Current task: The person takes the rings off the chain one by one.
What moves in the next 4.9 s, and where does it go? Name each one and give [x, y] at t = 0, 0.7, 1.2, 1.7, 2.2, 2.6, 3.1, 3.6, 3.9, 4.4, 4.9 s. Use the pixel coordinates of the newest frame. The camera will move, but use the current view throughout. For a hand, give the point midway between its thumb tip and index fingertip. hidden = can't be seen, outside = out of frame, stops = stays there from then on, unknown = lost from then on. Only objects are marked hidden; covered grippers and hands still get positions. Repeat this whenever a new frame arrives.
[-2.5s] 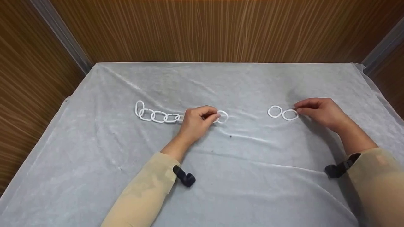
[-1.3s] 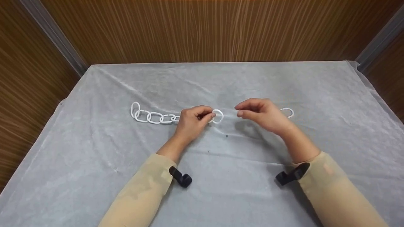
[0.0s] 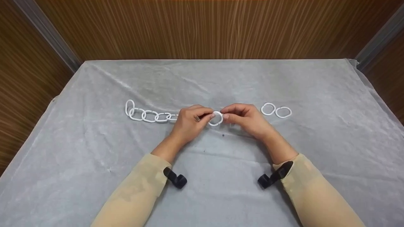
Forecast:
white plastic ring: [215, 119] [216, 120] [217, 121] [218, 115] [222, 110] [223, 109] [223, 108] [222, 108] [221, 108] stops
white plastic ring: hidden hidden hidden [206, 116] [210, 113] [211, 111] [211, 113] [211, 110] stops
left hand: [218, 113] [220, 115] [220, 114] [212, 103] [214, 107] stops
right hand: [225, 114] [224, 116] [224, 119] [228, 114] [231, 109] [233, 107] [232, 107] [232, 106] [231, 107] [230, 109] [229, 111]

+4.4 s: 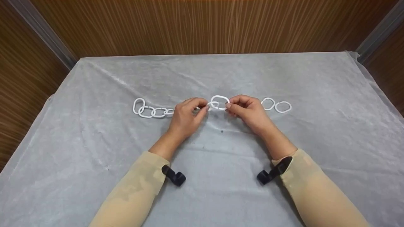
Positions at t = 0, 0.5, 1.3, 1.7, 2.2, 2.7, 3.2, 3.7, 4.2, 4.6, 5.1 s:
white plastic ring: [220, 103] [219, 102] [219, 101] [219, 100] [220, 99] [220, 99] [220, 98] [221, 98] [223, 97] [224, 98] [229, 97]
right hand: [230, 105] [230, 106] [229, 105] [230, 104] [230, 104] [230, 103] [230, 103] [231, 103] [233, 101] [234, 99] [239, 98]

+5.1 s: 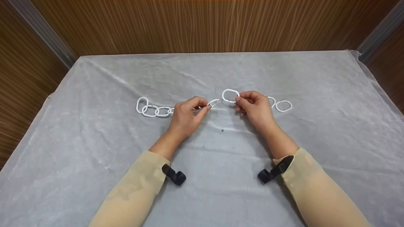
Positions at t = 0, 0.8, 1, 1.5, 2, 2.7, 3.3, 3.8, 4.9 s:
white plastic ring: [213, 103] [213, 103] [213, 104] [213, 104] [214, 105] [216, 111] [217, 114] [216, 116] [224, 103]
left hand: [212, 105] [212, 105] [212, 105] [212, 104] [213, 104] [217, 107] [219, 110] [219, 110] [213, 101]
right hand: [240, 97] [242, 99] [242, 99] [243, 96] [237, 95] [228, 105] [225, 109] [225, 111] [234, 99]

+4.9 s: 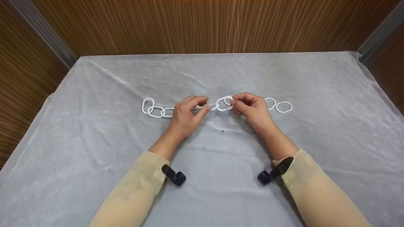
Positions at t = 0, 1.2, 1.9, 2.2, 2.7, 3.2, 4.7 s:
white plastic ring: [225, 103] [227, 101] [225, 102] [223, 102] [220, 102] [219, 100] [217, 100]
right hand: [234, 100] [237, 98] [236, 99] [234, 99] [232, 102] [230, 102] [226, 104]

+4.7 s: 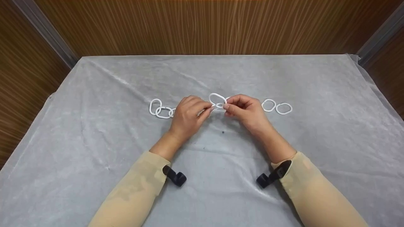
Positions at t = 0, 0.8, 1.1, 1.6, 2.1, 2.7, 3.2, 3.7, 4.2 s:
white plastic ring: [218, 101] [224, 95] [237, 87] [271, 83] [282, 91] stops
right hand: [228, 105] [234, 99] [249, 89] [281, 82] [292, 89] [294, 90] [294, 86] [265, 83] [237, 96]

